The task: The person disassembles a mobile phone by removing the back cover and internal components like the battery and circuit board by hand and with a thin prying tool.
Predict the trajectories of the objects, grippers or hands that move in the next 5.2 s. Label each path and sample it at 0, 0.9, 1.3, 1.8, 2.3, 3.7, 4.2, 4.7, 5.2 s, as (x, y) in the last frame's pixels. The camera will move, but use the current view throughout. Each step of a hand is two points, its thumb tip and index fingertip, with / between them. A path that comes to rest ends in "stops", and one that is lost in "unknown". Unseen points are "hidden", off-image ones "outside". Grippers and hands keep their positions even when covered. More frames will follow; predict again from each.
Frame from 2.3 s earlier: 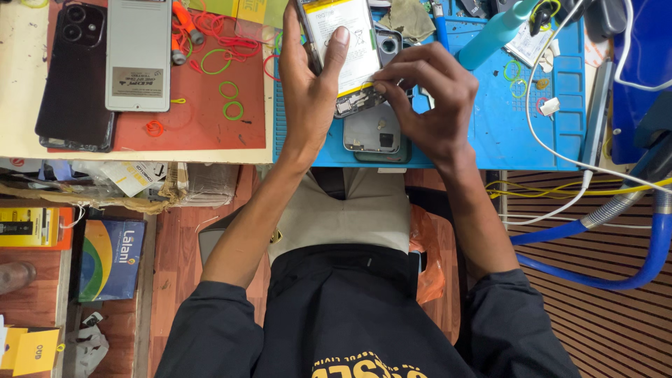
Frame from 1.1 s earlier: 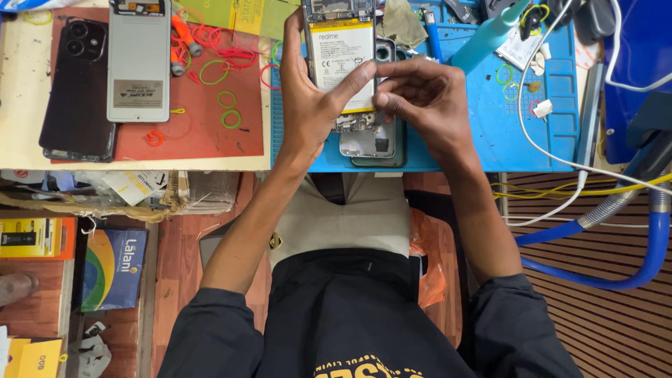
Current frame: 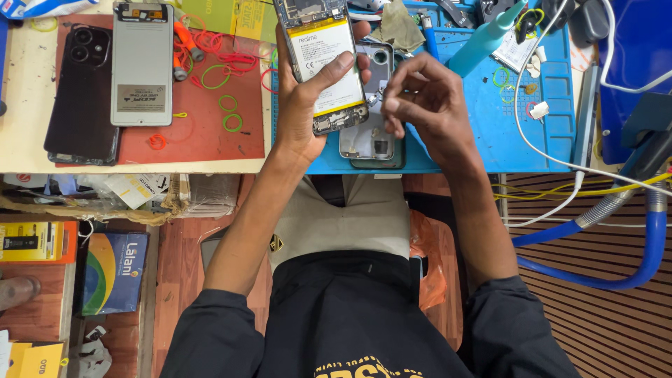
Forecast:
opened phone with exposed battery: (322, 61) (340, 70) (342, 82) (350, 86) (354, 93) (354, 108) (334, 92) (332, 90) (342, 91)
left hand: (347, 58)/(322, 15) (295, 32)/(359, 36) (292, 28)/(365, 27) (364, 76)/(369, 35) (364, 78)/(368, 38) (364, 88)/(375, 37) (311, 45)/(333, 11) (270, 33)/(345, 32) (287, 32)/(347, 18)
right hand: (389, 103)/(394, 88) (430, 91)/(432, 84) (441, 79)/(434, 68) (372, 96)/(390, 71) (408, 72)/(405, 72) (448, 62)/(442, 60) (434, 55)/(425, 56) (413, 65)/(411, 61) (393, 74)/(392, 62)

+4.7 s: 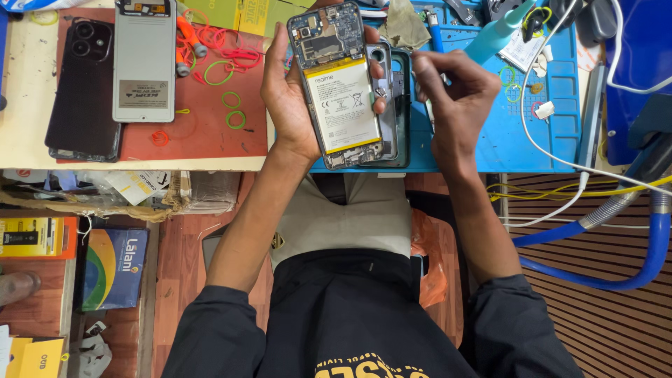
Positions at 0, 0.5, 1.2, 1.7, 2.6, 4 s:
opened phone with exposed battery: (336, 86) (346, 87) (321, 61) (370, 139) (357, 120) (356, 121)
thin flat metal prying tool: (426, 90) (426, 90) (426, 90) (428, 89) (430, 86) (450, 78)
left hand: (273, 27)/(350, 27) (291, 27)/(352, 12) (232, 42)/outside (279, 34)/(354, 8) (368, 71)/(381, 43) (376, 75)/(380, 52)
right hand: (418, 62)/(416, 57) (398, 71)/(397, 59) (411, 79)/(402, 75) (414, 73)/(406, 54) (428, 102)/(438, 67) (406, 70)/(417, 67)

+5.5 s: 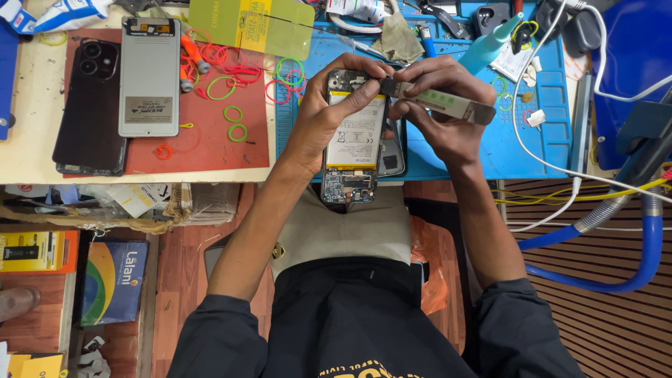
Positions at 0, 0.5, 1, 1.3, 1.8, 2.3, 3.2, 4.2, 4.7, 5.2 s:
opened phone with exposed battery: (354, 136) (356, 136) (356, 137) (354, 137) (354, 134) (353, 137) (346, 129) stops
thin flat metal prying tool: (439, 101) (441, 105) (439, 96) (456, 83) (423, 83) (413, 79) stops
left hand: (376, 88)/(378, 78) (377, 87)/(378, 80) (376, 89)/(376, 84) (374, 86)/(371, 82) (370, 81)/(370, 74) (380, 91)/(377, 83) (350, 84)/(361, 57) (331, 88)/(349, 49) (339, 94)/(359, 56) (337, 94)/(356, 57)
right hand: (397, 101)/(410, 90) (399, 100)/(410, 92) (399, 100)/(412, 84) (427, 87)/(433, 70) (415, 65)/(421, 54) (389, 93)/(396, 79) (424, 76)/(418, 60) (416, 76)/(414, 63) (415, 72)/(414, 70) (413, 79)/(414, 73)

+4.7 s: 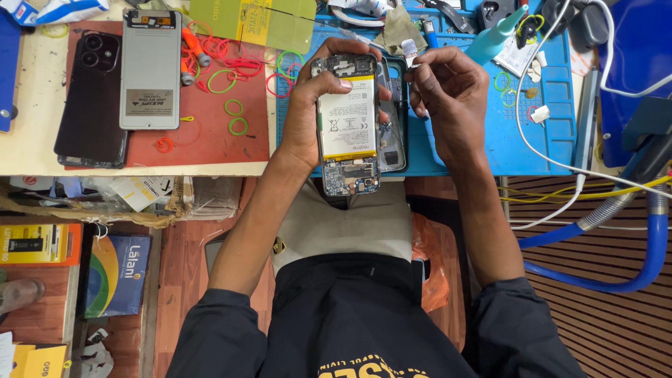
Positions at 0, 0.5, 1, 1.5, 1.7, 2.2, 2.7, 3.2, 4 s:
left hand: (342, 88)/(362, 50) (340, 88)/(360, 50) (340, 86)/(361, 50) (349, 71)/(357, 49) (349, 71)/(358, 49) (351, 71)/(359, 53) (348, 72)/(356, 50) (347, 74)/(357, 53) (344, 76)/(349, 41)
right hand: (419, 67)/(418, 64) (417, 73)/(418, 67) (409, 85)/(416, 73) (407, 84)/(414, 72) (404, 86)/(411, 74) (401, 88)/(407, 76) (398, 90)/(403, 77) (396, 91)/(399, 78) (393, 94)/(396, 81)

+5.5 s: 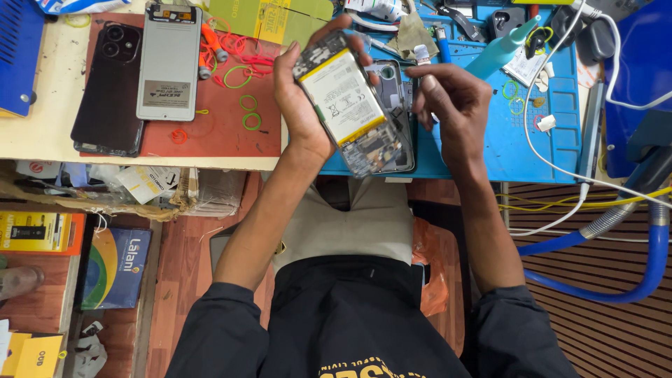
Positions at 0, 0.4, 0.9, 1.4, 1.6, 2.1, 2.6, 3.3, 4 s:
opened phone with exposed battery: (345, 103) (332, 88) (379, 103) (395, 86) (388, 93) (402, 88) (396, 84) (477, 107) (477, 107)
left hand: (292, 44)/(346, 24) (257, 69)/(286, 19) (309, 27)/(350, 27) (381, 85)/(374, 22) (370, 66)/(363, 24) (301, 11)/(314, 48) (230, 59)/(247, 48) outside outside
right hand: (426, 80)/(412, 75) (398, 112)/(390, 80) (432, 52)/(416, 37) (461, 34)/(432, 19) (409, 83)/(412, 34) (421, 69)/(430, 29) (416, 56)/(429, 35) (522, 83)/(525, 80) (514, 82)/(517, 81)

